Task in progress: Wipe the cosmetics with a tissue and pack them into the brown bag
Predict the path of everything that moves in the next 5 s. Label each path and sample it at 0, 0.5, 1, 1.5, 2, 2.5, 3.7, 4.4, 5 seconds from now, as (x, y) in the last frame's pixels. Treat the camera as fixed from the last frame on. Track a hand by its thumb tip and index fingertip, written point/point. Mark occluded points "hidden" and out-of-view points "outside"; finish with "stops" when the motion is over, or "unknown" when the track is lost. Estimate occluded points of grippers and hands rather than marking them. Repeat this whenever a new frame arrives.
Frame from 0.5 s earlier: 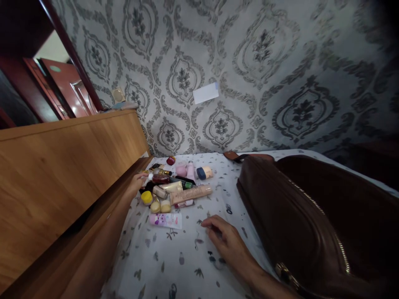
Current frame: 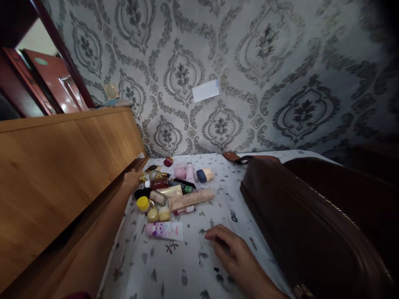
frosted glass jar with gold lid: (141, 177) (133, 172) (207, 244) (207, 247) (216, 265) (207, 251) (209, 265) (211, 243) (211, 244)
white tissue: hidden hidden hidden (178, 242) (213, 253) (184, 245) (209, 248) (188, 243) (200, 256)
left hand: (143, 177)/(141, 172) (140, 174)/(135, 169) (211, 258)/(207, 228) (181, 242)/(182, 228) (205, 257)/(215, 252) (185, 247)/(183, 239) (210, 241)/(211, 250) (194, 243)/(194, 238) (197, 253)/(204, 247)
right hand: (212, 240)/(205, 242) (212, 241)/(204, 242) (202, 261)/(199, 220) (202, 263)/(197, 223) (201, 265)/(197, 236) (201, 264)/(196, 230) (199, 270)/(197, 239) (199, 257)/(204, 229) (206, 256)/(202, 225)

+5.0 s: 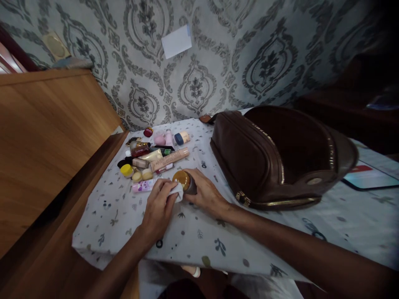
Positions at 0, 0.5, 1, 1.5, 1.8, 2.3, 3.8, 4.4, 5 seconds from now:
white tissue: (176, 191) (171, 181) (170, 182) (173, 187) (173, 185) (175, 182) (175, 179) (177, 174) (177, 172)
left hand: (174, 190)/(179, 185) (171, 180)/(175, 174) (169, 181)/(174, 174) (174, 195)/(179, 180) (171, 189)/(176, 176) (173, 184)/(180, 179) (174, 180)/(181, 175) (175, 176)/(182, 172) (175, 173)/(182, 170)
right hand: (183, 193)/(179, 173) (181, 189)/(181, 172) (181, 184)/(178, 168) (182, 183)/(178, 171) (182, 181)/(179, 170) (183, 178)/(177, 171) (186, 175)/(180, 167) (186, 176)/(184, 168) (185, 178)/(186, 167)

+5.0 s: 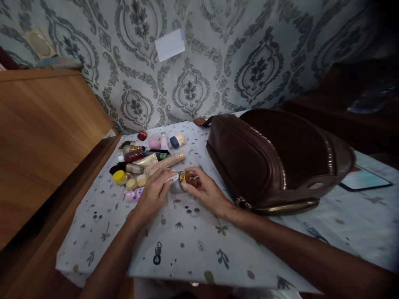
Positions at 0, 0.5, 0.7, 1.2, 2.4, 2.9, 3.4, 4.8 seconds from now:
frosted glass jar with gold lid: (183, 180) (181, 180) (180, 183) (178, 184) (180, 182) (184, 179) (187, 173) (182, 179)
white tissue: (174, 178) (172, 178) (173, 180) (171, 179) (172, 179) (174, 180) (177, 173) (165, 180)
left hand: (171, 180)/(179, 176) (170, 181)/(177, 175) (171, 182)/(179, 177) (169, 181)/(177, 176) (169, 183)/(177, 177) (171, 184)/(179, 177) (174, 190)/(188, 179) (164, 185)/(167, 177)
right hand: (182, 184)/(182, 172) (182, 185)/(182, 171) (183, 182)/(184, 177) (182, 188)/(178, 173) (181, 188)/(183, 173) (183, 188)/(184, 171) (189, 169)/(190, 177) (185, 181)/(183, 171)

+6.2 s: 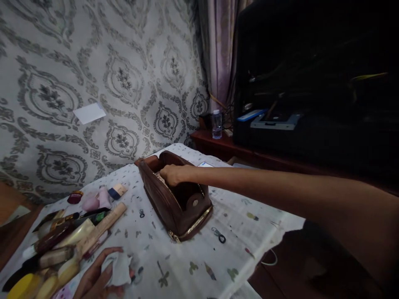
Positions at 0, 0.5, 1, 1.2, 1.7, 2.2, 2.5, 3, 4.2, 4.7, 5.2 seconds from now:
frosted glass jar with gold lid: (49, 227) (49, 227) (49, 227) (49, 227) (49, 227) (49, 227) (60, 222) (50, 211) (106, 257) (107, 259) (109, 248)
white tissue: hidden hidden hidden (117, 265) (90, 257) (61, 241) (45, 233) (22, 221) hidden (102, 240) (99, 265)

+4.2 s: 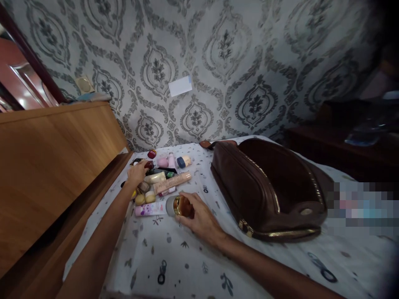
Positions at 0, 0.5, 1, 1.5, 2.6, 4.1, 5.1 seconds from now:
frosted glass jar with gold lid: (177, 206) (178, 207) (181, 201) (174, 209) (175, 216) (181, 203) (179, 214)
white tissue: hidden (176, 192) (176, 208) (169, 196) (166, 204) (180, 235) (163, 202)
left hand: (148, 168)/(148, 161) (173, 188)/(177, 191) (172, 217)/(180, 203) (167, 196)/(173, 191) (168, 197)/(173, 200) (178, 227)/(182, 224) (170, 203)/(168, 195)
right hand: (180, 216)/(178, 194) (178, 217)/(178, 195) (180, 209)/(182, 198) (178, 222)/(175, 196) (181, 224)/(177, 205) (179, 219)/(180, 191) (180, 228)/(174, 201)

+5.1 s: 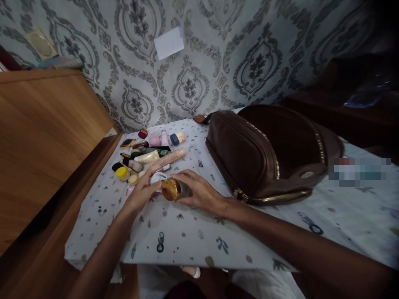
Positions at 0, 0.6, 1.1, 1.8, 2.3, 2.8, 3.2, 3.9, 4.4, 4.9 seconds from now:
frosted glass jar with gold lid: (175, 189) (186, 190) (176, 184) (175, 187) (180, 187) (175, 185) (176, 186) (181, 186) (180, 181) (181, 174)
white tissue: (157, 180) (180, 188) (175, 194) (155, 187) (171, 186) (158, 195) (181, 201) (165, 179) (163, 178) (166, 174)
left hand: (164, 180)/(162, 173) (181, 198)/(186, 192) (171, 209)/(184, 206) (156, 187)/(158, 186) (166, 192)/(176, 192) (162, 193)/(163, 191) (176, 202)/(187, 199) (166, 175)/(169, 172) (163, 176)/(168, 171) (168, 179)/(168, 162)
right hand: (176, 202)/(168, 177) (176, 198)/(173, 184) (179, 196)/(177, 180) (177, 201)/(172, 177) (177, 203)/(172, 178) (177, 200)/(172, 177) (177, 198)/(169, 180) (176, 200)/(175, 183) (178, 185)/(178, 175) (183, 173)/(182, 170)

